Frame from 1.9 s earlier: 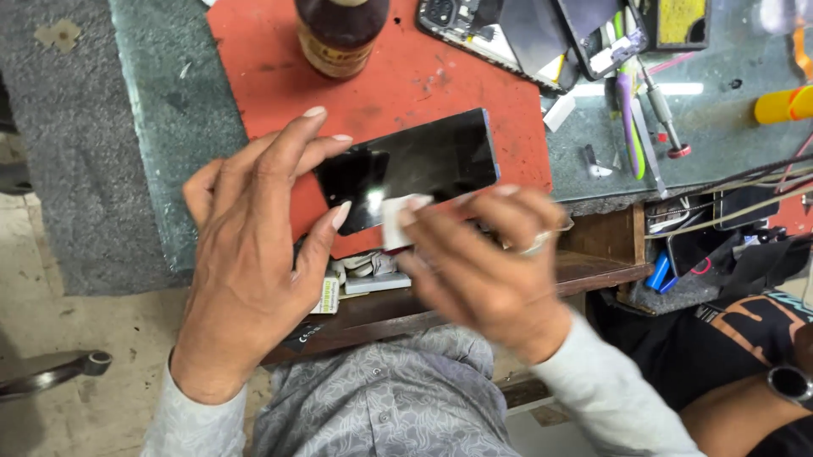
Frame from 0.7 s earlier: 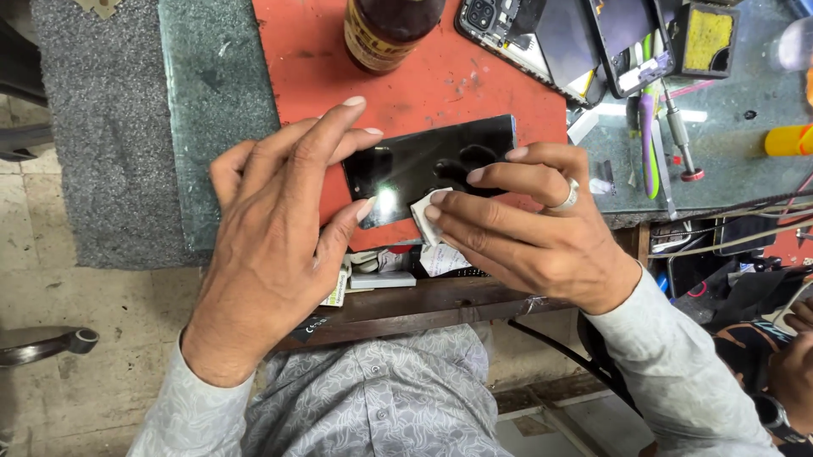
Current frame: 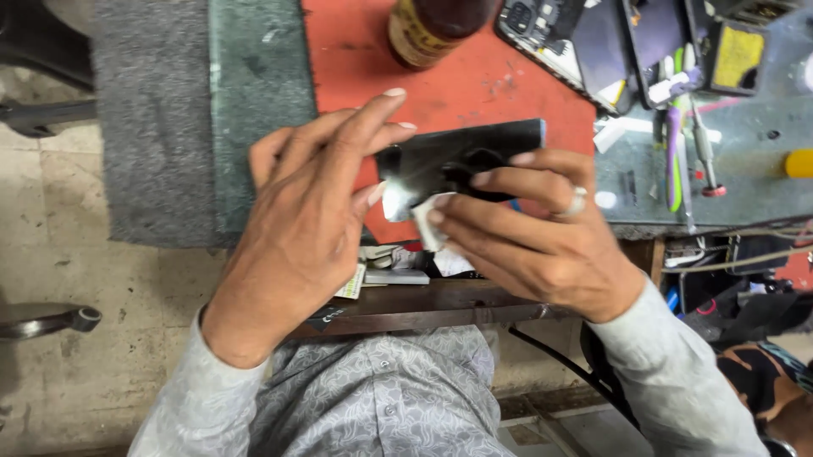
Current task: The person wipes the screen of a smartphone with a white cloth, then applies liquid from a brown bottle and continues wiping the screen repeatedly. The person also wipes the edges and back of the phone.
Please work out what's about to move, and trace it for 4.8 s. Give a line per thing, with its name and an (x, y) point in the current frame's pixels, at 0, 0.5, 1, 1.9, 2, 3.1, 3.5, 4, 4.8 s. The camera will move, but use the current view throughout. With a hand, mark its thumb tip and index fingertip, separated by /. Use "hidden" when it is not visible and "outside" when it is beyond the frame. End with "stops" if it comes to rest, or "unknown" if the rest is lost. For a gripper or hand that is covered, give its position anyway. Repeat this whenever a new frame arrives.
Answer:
small white cloth: (432, 221) (408, 189) (380, 204) (377, 213) (373, 200) (376, 198) (377, 206) (380, 200) (407, 138)
left hand: (377, 188)/(395, 94) (352, 189)/(381, 87) (354, 179)/(376, 90) (326, 193)/(358, 77) (320, 203)/(359, 80) (322, 186)/(339, 72) (315, 168)/(310, 58) (314, 173)/(313, 60) (321, 160)/(326, 56)
right hand: (448, 243)/(435, 222) (413, 226)/(410, 183) (396, 246)/(382, 202) (377, 258)/(377, 200) (378, 246)/(377, 190) (357, 259)/(379, 186) (349, 269)/(378, 192) (366, 273)/(390, 202) (393, 221)/(416, 153)

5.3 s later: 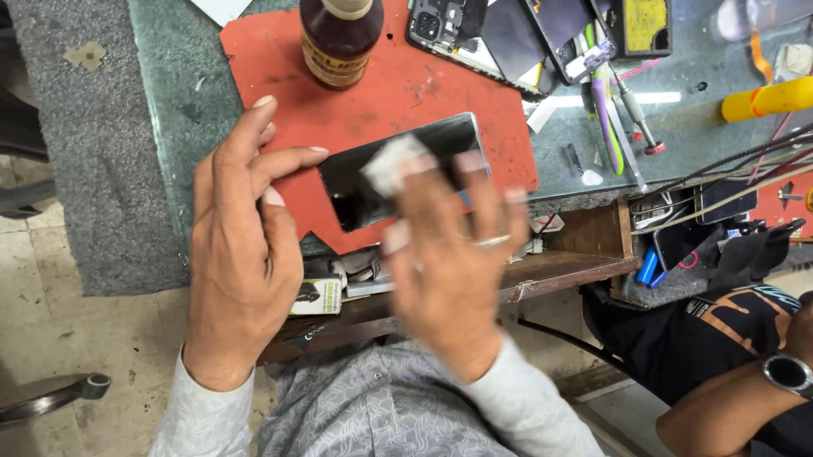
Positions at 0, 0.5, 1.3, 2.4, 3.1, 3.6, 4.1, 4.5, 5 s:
black smartphone screen: (404, 174) (400, 171) (401, 172) (401, 174) (405, 173) (405, 172) (406, 174) (407, 173) (429, 169)
small white cloth: (395, 165) (461, 163) (479, 166) (478, 130) (482, 151) (481, 140) (481, 132) (489, 170) (558, 183)
left hand: (266, 192)/(262, 101) (307, 184)/(277, 101) (385, 225)/(326, 110) (385, 229)/(330, 111) (386, 229)/(332, 115) (386, 228)/(332, 112) (388, 229)/(334, 114) (388, 229)/(340, 117) (423, 226)/(401, 115)
right hand: (399, 226)/(410, 171) (458, 228)/(472, 171) (475, 206)/(487, 157) (475, 185)/(482, 143) (483, 196)/(487, 156) (484, 182)/(482, 145) (484, 175)/(483, 137) (476, 211)/(493, 177) (580, 196)/(571, 178)

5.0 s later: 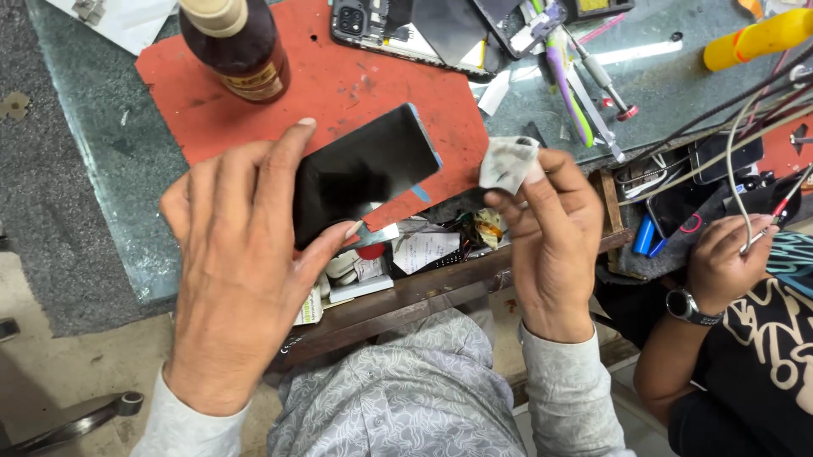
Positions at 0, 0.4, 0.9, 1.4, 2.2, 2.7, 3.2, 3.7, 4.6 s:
black smartphone screen: (361, 171) (365, 191) (336, 210) (368, 185) (359, 159) (364, 164) (367, 146) stops
small white cloth: (509, 164) (513, 178) (537, 182) (529, 192) (478, 121) (394, 172) (298, 200) (288, 174) (308, 175)
left hand: (358, 234)/(301, 124) (349, 207)/(328, 160) (328, 246)/(316, 236) (379, 222)/(368, 210) (337, 271)/(320, 240) (339, 246)/(260, 152) (300, 257)/(263, 225) (306, 256)/(283, 239) (290, 279)/(273, 259)
right hand: (533, 174)/(524, 156) (533, 184)/(514, 163) (555, 193)/(544, 166) (558, 196)/(543, 167) (492, 126)/(486, 99) (409, 181)/(410, 146) (326, 243)/(302, 191) (323, 240)/(293, 185) (336, 218)/(317, 181)

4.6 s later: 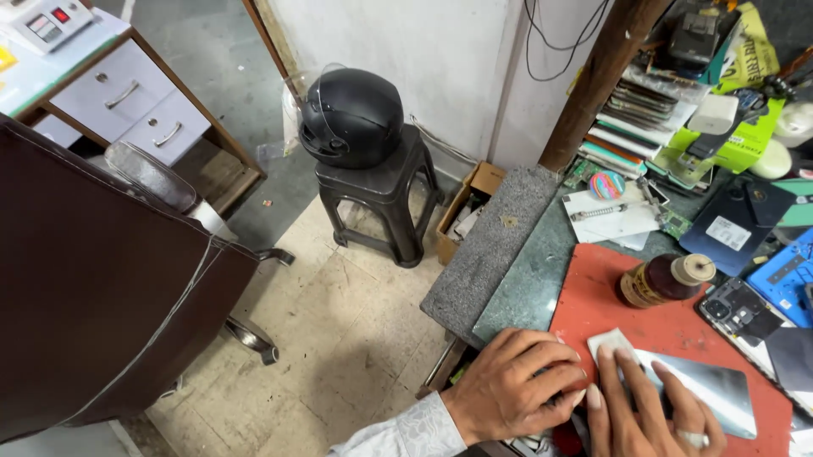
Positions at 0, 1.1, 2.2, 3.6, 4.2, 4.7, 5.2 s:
black smartphone screen: (680, 391) (680, 391) (680, 391) (655, 370) (652, 367) (661, 367) (663, 367)
small white cloth: (611, 349) (615, 331) (638, 329) (661, 340) (691, 341) (653, 333) (653, 332)
left hand: (579, 397)/(575, 375) (583, 374)/(585, 356) (590, 376)/(593, 353) (599, 386)/(601, 343) (602, 386)/(600, 348) stops
right hand: (603, 387)/(612, 357) (606, 380)/(616, 339) (626, 379)/(643, 345) (649, 388)/(659, 351) (667, 378)/(673, 346) (635, 374)/(660, 342) (621, 369)/(659, 342)

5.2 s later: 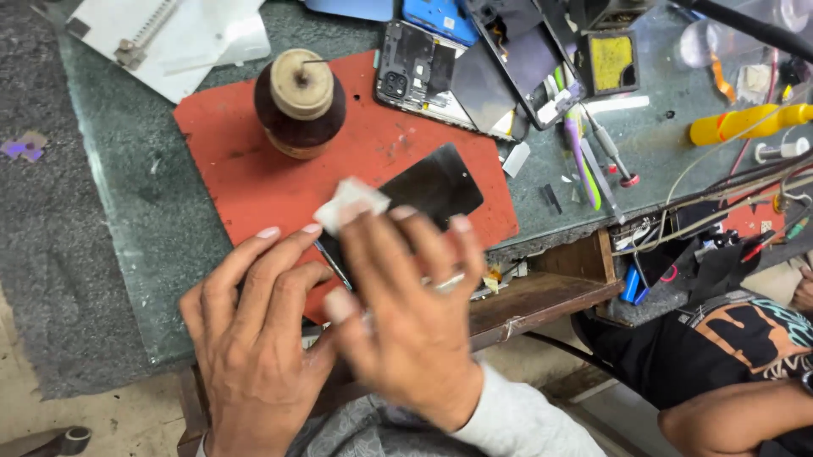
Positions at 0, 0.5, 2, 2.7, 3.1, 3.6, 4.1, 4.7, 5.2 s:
small white cloth: (351, 206) (387, 181) (354, 206) (366, 201) (402, 175) (369, 202) (429, 165) (471, 167) (476, 165)
left hand: (359, 301)/(322, 273) (355, 297)/(322, 272) (361, 301)/(326, 266) (351, 290)/(325, 276) (361, 295)/(324, 278) (361, 293)/(330, 281) (365, 297)/(330, 283) (364, 300)/(331, 287) (362, 303)/(327, 290)
right hand: (349, 286)/(366, 210) (359, 266)/(383, 192) (339, 288)/(366, 207) (346, 282)/(373, 203) (376, 262)/(394, 194) (360, 275)/(379, 204) (402, 240)/(434, 173) (453, 235)/(473, 173) (460, 233)/(473, 173)

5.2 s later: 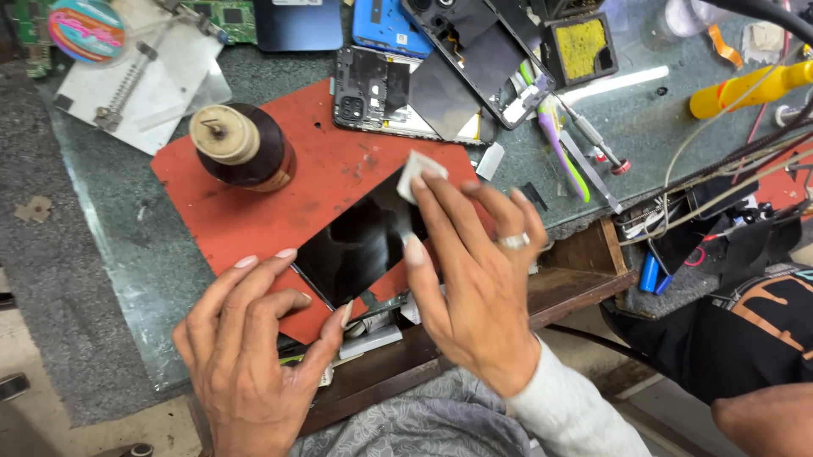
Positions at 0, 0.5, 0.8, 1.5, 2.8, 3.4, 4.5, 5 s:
small white cloth: (422, 176) (414, 162) (427, 184) (413, 187) (413, 185) (410, 177) (436, 222) (424, 212)
right hand: (413, 245)/(421, 185) (413, 242)/(420, 177) (421, 272)/(432, 195) (389, 266)/(411, 178) (387, 257)/(410, 178) (390, 252)/(411, 176) (425, 296)/(437, 227) (408, 285)/(424, 212)

